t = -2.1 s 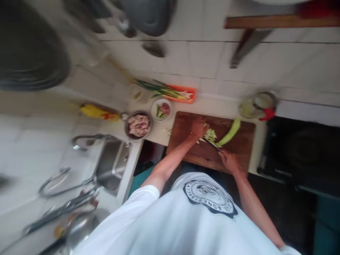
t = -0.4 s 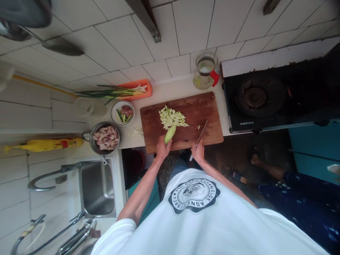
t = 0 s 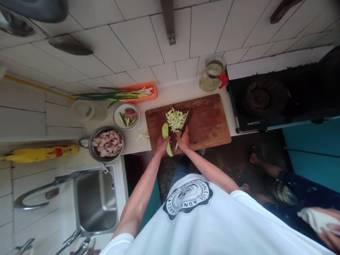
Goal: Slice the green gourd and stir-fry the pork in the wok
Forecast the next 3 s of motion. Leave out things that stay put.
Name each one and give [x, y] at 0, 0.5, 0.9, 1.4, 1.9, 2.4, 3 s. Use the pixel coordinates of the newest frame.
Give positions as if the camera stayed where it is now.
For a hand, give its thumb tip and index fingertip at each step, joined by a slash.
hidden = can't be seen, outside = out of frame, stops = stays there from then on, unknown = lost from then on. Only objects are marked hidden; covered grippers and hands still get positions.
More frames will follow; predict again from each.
steel cleaver: [186, 122] [210, 124] [226, 134] [221, 132] [220, 132] [218, 135] [215, 138]
long peeled green gourd: [167, 140] [184, 134] [199, 137] stops
left hand: [171, 137]/[168, 136] [187, 137]/[185, 132] [201, 140]/[203, 132] [211, 142]/[213, 132] [213, 144]/[214, 132] stops
right hand: [176, 131]/[182, 124] [208, 136]/[208, 135] [229, 141]/[228, 145] [227, 138]/[227, 143] [226, 139]/[226, 143] [223, 142]/[223, 147] [219, 145]/[218, 149]

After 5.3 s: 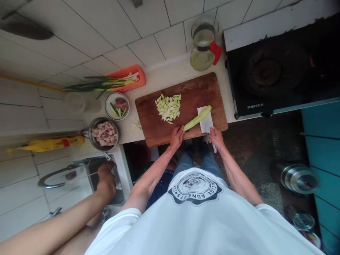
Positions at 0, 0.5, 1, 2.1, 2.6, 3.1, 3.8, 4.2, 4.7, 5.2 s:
steel cleaver: [206, 122] [196, 130] [194, 132] [185, 141] [190, 136] [202, 126] [162, 128] [147, 121] stops
pale green gourd half: hidden hidden hidden [194, 114] [180, 117] [146, 128] [153, 127] [149, 126] stops
left hand: [184, 132]/[184, 126] [184, 131]/[185, 126] [183, 131]/[184, 127] [192, 122]/[191, 116] [182, 115]/[183, 116] [148, 129]/[151, 130] [153, 130]/[153, 129] [150, 124]/[147, 121] stops
right hand: [208, 127]/[210, 132] [201, 136]/[202, 141] [199, 138]/[199, 143] [189, 147]/[188, 150] [197, 143]/[197, 146] [207, 136]/[209, 140] [171, 138]/[171, 137] [155, 129]/[157, 126] stops

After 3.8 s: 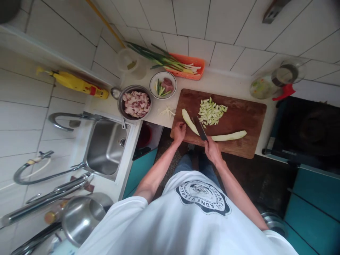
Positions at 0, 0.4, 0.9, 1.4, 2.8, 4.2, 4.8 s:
steel cleaver: [200, 128] [190, 115] [190, 114] [188, 115] [195, 126] [219, 143] [247, 153]
pale green gourd half: [189, 122] [187, 120] [187, 120] [187, 120] hidden [191, 125] [191, 109]
left hand: [186, 125]/[185, 123] [187, 118]/[184, 113] stops
right hand: [206, 141]/[204, 140] [195, 126]/[195, 124] [195, 125]/[195, 122] [194, 126]/[194, 125] [205, 136]/[205, 134] [231, 157]/[230, 156] [250, 167]/[246, 167]

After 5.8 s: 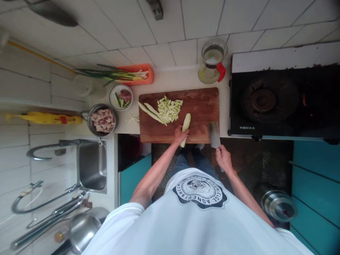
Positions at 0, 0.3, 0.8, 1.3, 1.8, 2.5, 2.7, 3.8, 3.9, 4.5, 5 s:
steel cleaver: [215, 135] [205, 129] [167, 127] [151, 130] [150, 130] [154, 131] [156, 131] [163, 133] [164, 133] [182, 138] [191, 141]
long peeled green gourd: [185, 129] [169, 136] [161, 130] [159, 131] [157, 131] [158, 132] [159, 132] stops
left hand: [189, 129]/[185, 127] [172, 130]/[169, 132] [159, 131]/[157, 132] [151, 129]/[149, 130] [153, 130]/[149, 129] [152, 129]/[149, 128] [153, 130]/[147, 127] [155, 131]/[153, 126] [155, 131]/[153, 126] [155, 131]/[153, 126] [161, 136]/[159, 128]
right hand: [217, 149]/[216, 150] [210, 142]/[210, 144] [177, 133]/[179, 133] [158, 130]/[159, 129] [156, 129]/[158, 129] [164, 131]/[166, 130] [166, 133]/[169, 131] [176, 138]/[178, 137] [178, 138]/[180, 137] [191, 145]/[192, 142] [199, 149]/[202, 153]

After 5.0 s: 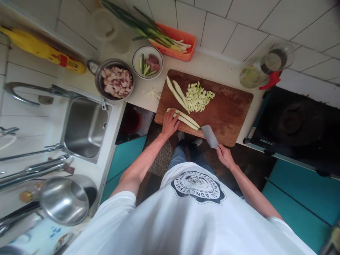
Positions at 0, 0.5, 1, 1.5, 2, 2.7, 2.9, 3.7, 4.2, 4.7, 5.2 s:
steel cleaver: [210, 137] [209, 137] [198, 137] [197, 136] [191, 136] [189, 136] [188, 135] [187, 133] [189, 133] [184, 133] [188, 132]
left hand: [181, 122]/[182, 114] [191, 131]/[195, 120] [185, 126]/[189, 124] [188, 126]/[190, 124] [188, 126]/[190, 125] [185, 124]/[187, 123] [184, 123]/[185, 122] [184, 122]/[185, 123] [184, 122]/[185, 123] [182, 122]/[184, 121] [178, 120]/[180, 119]
right hand: [217, 148]/[217, 151] [210, 147]/[208, 152] [194, 145]/[190, 148] [192, 144]/[188, 146] [186, 144]/[182, 146] [184, 143]/[180, 145] [183, 142]/[180, 145] [182, 141]/[178, 143] [184, 140]/[180, 142] [179, 140]/[175, 143] [182, 139]/[178, 140]

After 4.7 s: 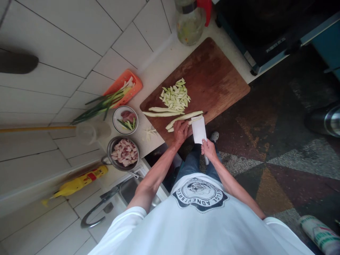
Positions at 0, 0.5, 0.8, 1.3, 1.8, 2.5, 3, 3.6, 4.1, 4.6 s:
steel cleaver: [199, 130] [201, 125] [196, 130] [196, 130] [193, 130] [192, 131] [192, 133] [190, 134] [189, 134] [187, 136]
left hand: [187, 125]/[189, 123] [184, 127]/[184, 125] [183, 128]/[184, 125] [181, 130]/[181, 126] [179, 130]/[180, 126] [177, 131]/[178, 127] stops
right hand: [202, 139]/[203, 144] [203, 136]/[202, 140] [199, 140]/[199, 145] [199, 140]/[199, 145] [196, 139]/[197, 144] [195, 140]/[197, 143] [195, 141]/[197, 144] [194, 143]/[196, 145] [192, 142]/[195, 145] [190, 145]/[192, 147]

